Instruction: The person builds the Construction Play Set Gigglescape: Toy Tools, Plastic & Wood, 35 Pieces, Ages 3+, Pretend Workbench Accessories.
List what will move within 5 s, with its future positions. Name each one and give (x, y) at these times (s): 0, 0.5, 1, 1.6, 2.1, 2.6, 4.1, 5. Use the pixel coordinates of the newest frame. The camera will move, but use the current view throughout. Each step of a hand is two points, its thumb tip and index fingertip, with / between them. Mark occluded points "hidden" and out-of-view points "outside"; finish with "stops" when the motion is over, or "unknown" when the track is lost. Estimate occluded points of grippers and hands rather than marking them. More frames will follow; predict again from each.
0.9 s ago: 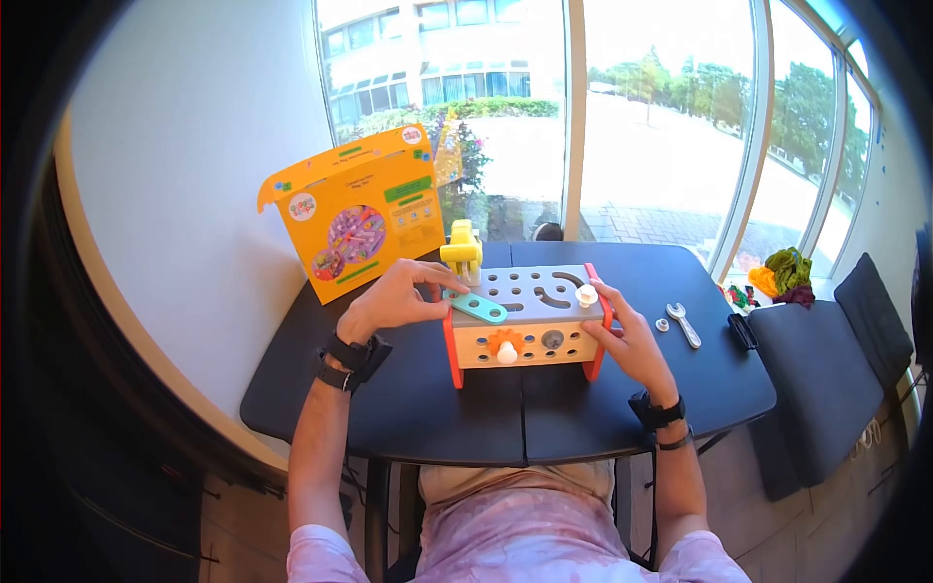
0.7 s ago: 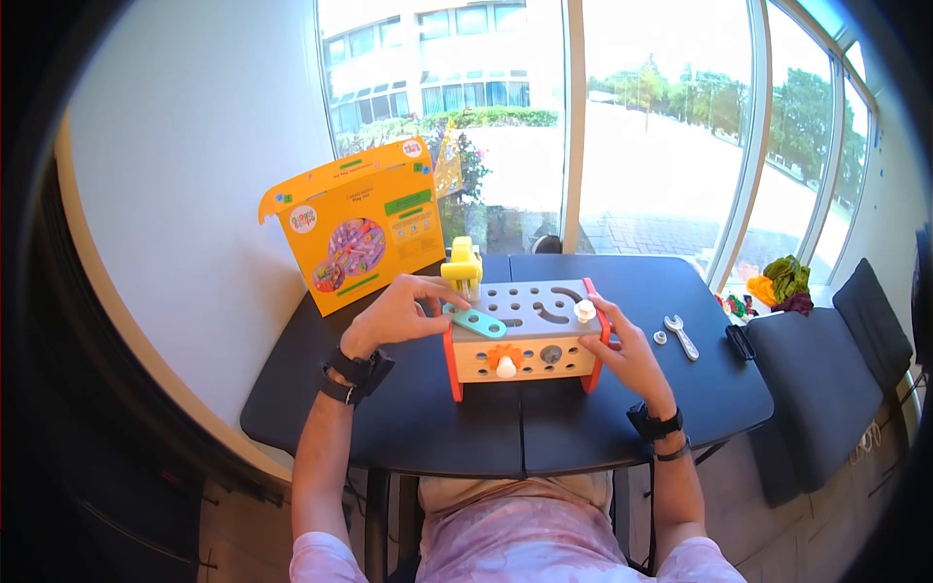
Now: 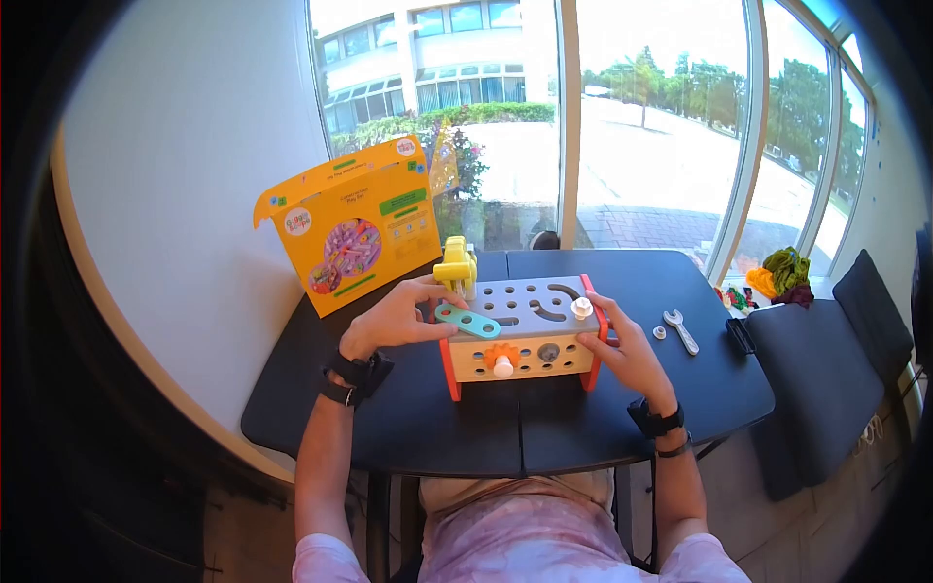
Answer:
wooden toy workbench with red sides: (516, 331) (518, 330) (520, 330) (522, 334) (514, 302) (513, 271) stops
teal three-hole strip: (468, 321) (467, 319) (468, 320) (491, 262) stops
left hand: (453, 334)/(463, 311) (455, 336)/(466, 307) (439, 318)/(434, 282) (447, 380)/(442, 354) (482, 374)/(478, 337) (491, 333)/(480, 303) (457, 338)/(449, 337) (493, 368)/(495, 334)
right hand: (581, 336)/(587, 296) (581, 337)/(588, 296) (581, 337)/(596, 293) (588, 376)/(599, 335) (575, 303)/(572, 285) (566, 274)/(559, 258) (656, 335)/(658, 336) (564, 336)/(557, 324)

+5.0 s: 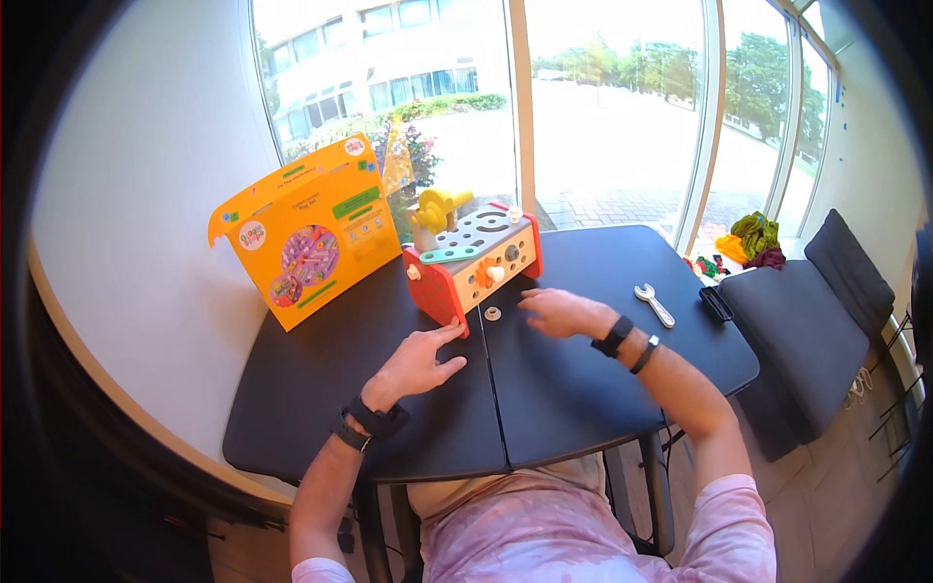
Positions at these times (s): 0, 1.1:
white toy wrench: (655, 305) (562, 305)
right hand: (534, 322)/(526, 311) (583, 311)/(582, 309)

